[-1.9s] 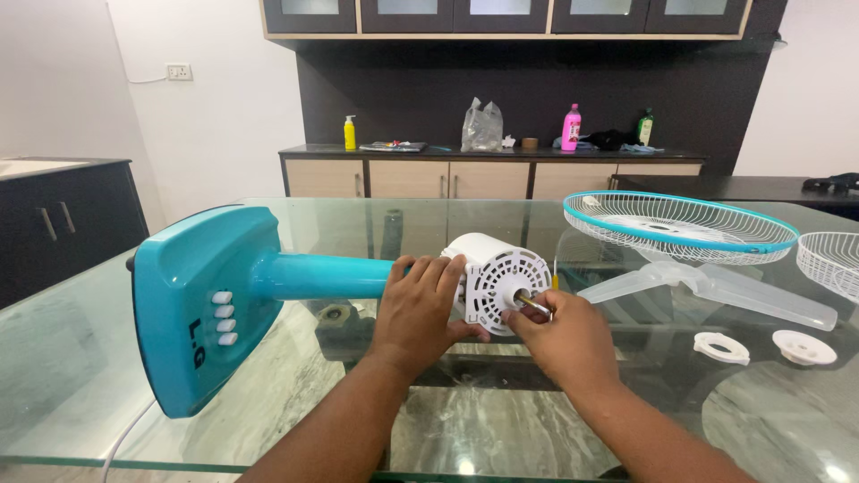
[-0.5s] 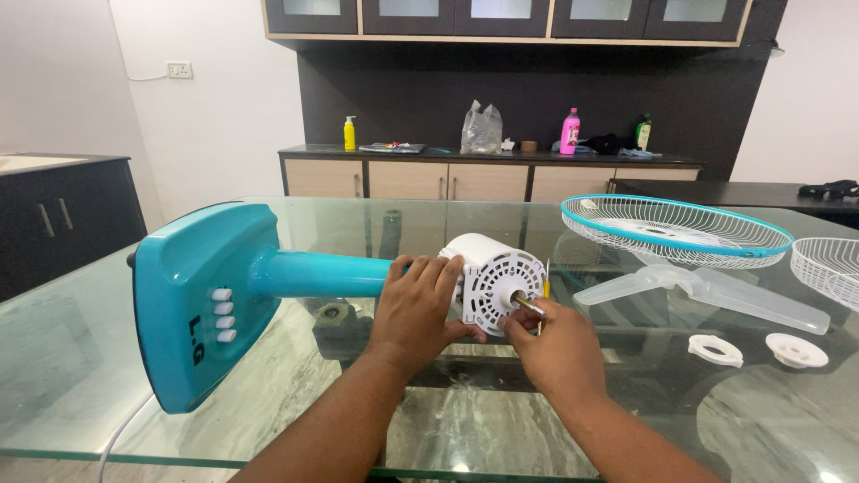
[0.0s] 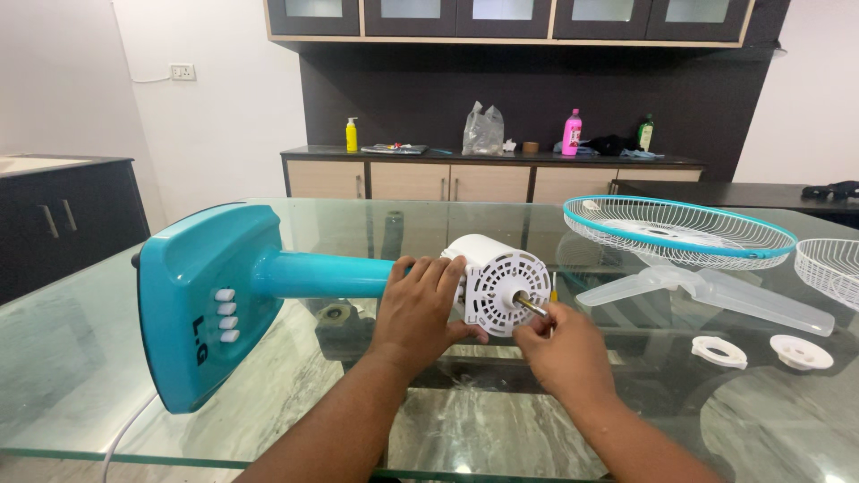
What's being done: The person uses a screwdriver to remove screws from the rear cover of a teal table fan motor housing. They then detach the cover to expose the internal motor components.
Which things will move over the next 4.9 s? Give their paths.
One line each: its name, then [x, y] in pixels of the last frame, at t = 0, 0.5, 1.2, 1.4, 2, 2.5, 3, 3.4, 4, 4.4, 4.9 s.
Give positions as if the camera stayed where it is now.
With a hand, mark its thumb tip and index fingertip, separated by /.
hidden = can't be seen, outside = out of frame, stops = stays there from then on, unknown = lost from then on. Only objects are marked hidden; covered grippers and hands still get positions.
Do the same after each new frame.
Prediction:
yellow-handled screwdriver: [554, 294] [646, 266] [684, 292] [684, 291] [678, 251] [571, 293] [569, 319] stops
right hand: [522, 331]/[535, 336] [617, 297]/[618, 291] [667, 328]/[667, 317] [668, 331]/[668, 319] [674, 279]/[652, 261] [578, 312]/[578, 300] [576, 327]/[584, 324] [571, 326]/[575, 320] [567, 323]/[571, 320] stops

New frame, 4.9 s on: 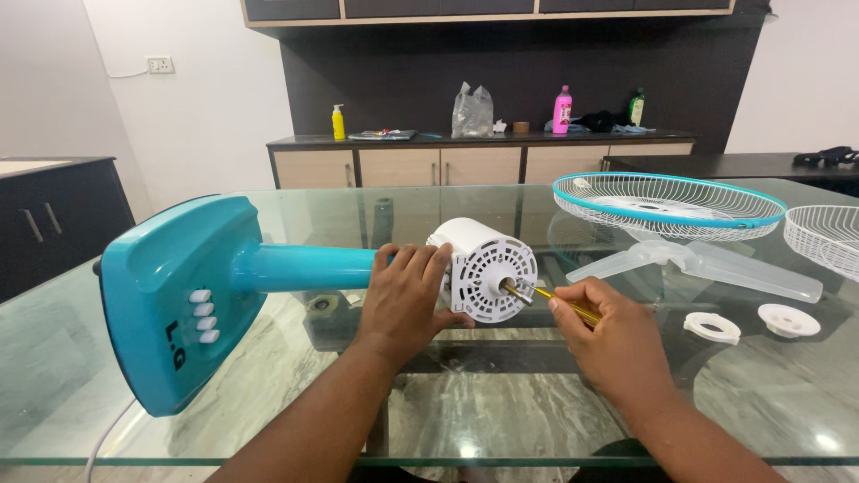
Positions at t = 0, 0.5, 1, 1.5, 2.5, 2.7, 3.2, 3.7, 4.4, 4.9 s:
right hand: [554, 302]/[560, 297] [556, 296]/[558, 327] [550, 309]/[556, 297] [553, 305]/[559, 296] [557, 297]/[561, 308] [551, 304]/[557, 291] [552, 305]/[568, 286] [552, 307]/[567, 289] [550, 304]/[565, 298] [546, 309]/[558, 286]

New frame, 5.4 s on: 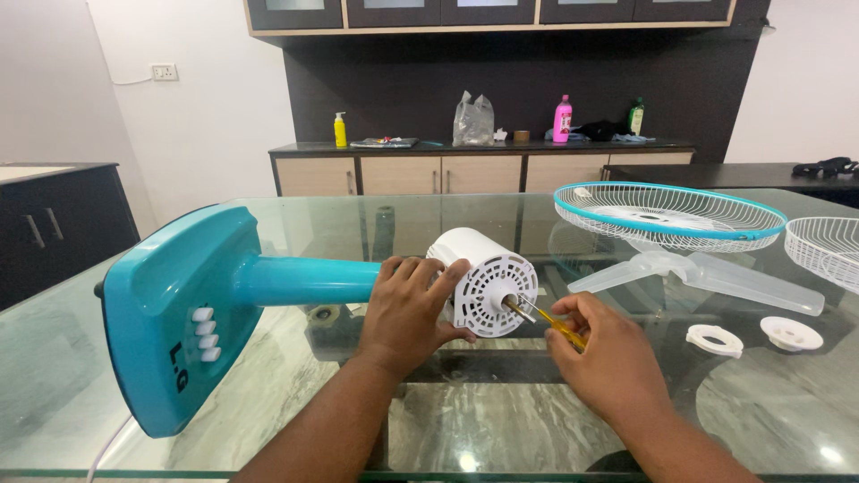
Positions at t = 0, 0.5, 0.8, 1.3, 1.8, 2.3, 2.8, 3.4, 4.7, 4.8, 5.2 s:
yellow-handled screwdriver: [554, 323] [558, 297] [548, 293] [545, 293] [540, 292] [542, 294] [539, 296] [539, 299] [585, 388] [586, 383] [642, 313]
right hand: [548, 334]/[559, 315] [537, 318]/[538, 297] [524, 307]/[533, 296] [523, 304]/[530, 293] [521, 303]/[536, 300] [521, 303]/[533, 295] [521, 302]/[535, 286] [523, 303]/[537, 296] [558, 410]/[567, 402] [557, 402]/[569, 388] [610, 325]/[621, 325]

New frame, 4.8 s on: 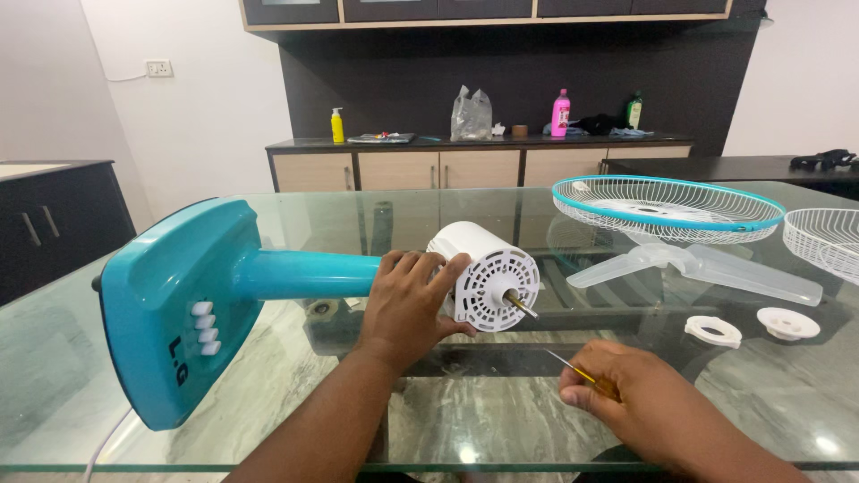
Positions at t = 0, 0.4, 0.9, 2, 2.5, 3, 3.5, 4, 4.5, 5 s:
yellow-handled screwdriver: [587, 377] [642, 307] [699, 277] [722, 280] [610, 274] [520, 285] [520, 285] [521, 279] [517, 274] [513, 275]
left hand: [474, 339]/[466, 258] [474, 341]/[466, 259] [477, 336]/[467, 251] [475, 319]/[439, 233] [477, 318]/[440, 235] stops
right hand: [558, 396]/[570, 382] [611, 319]/[621, 319] [678, 297]/[683, 293] [694, 290]/[704, 284] [618, 288]/[602, 293] [535, 308]/[535, 285] [517, 297]/[525, 277] [514, 291]/[530, 281] [507, 281]/[526, 273] [510, 291]/[518, 271]

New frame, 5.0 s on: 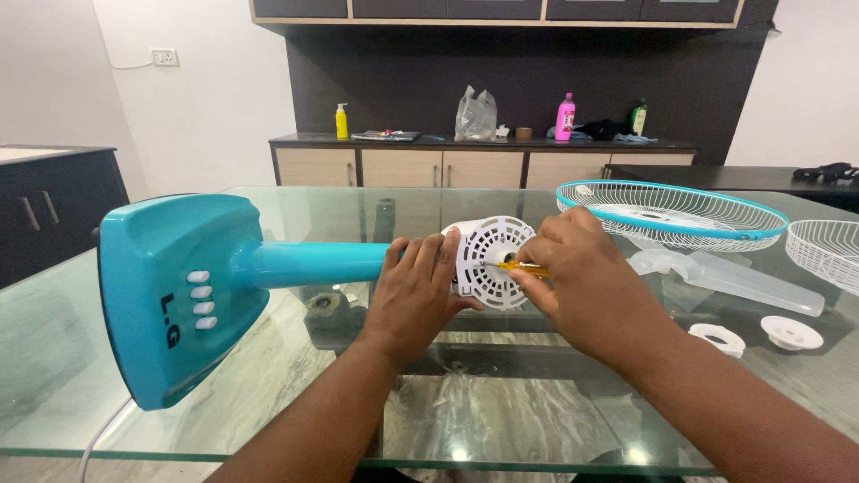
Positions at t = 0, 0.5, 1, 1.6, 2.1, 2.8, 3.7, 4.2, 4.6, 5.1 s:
right hand: [515, 283]/[523, 263] [505, 265]/[523, 264] [506, 269]/[517, 265] [504, 264]/[518, 262] [493, 265]/[517, 263] [499, 265]/[506, 262] [499, 276]/[504, 266] [506, 262]/[520, 260] [504, 283]/[510, 280] [511, 267]/[525, 258]

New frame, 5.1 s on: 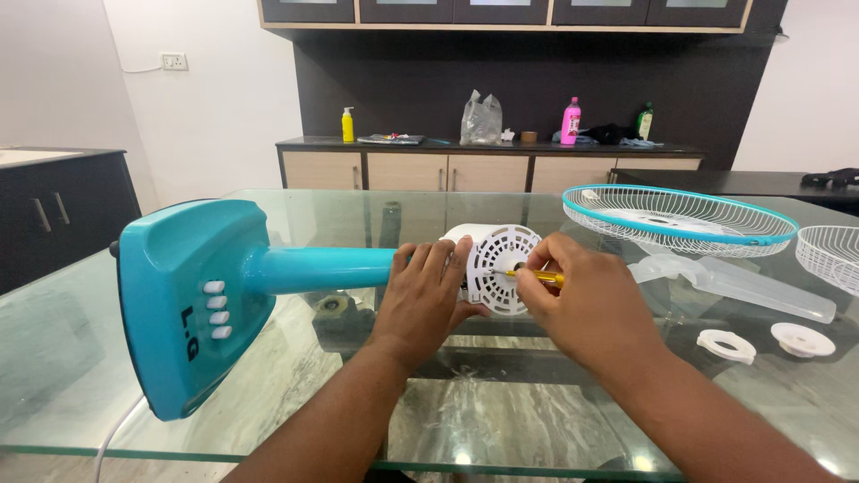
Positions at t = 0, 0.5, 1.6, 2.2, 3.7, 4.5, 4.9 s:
right hand: [518, 274]/[532, 264] [524, 272]/[544, 266] [536, 290]/[529, 277] [531, 280]/[542, 273] [521, 281]/[530, 271] [522, 281]/[528, 277] [511, 293]/[527, 275]

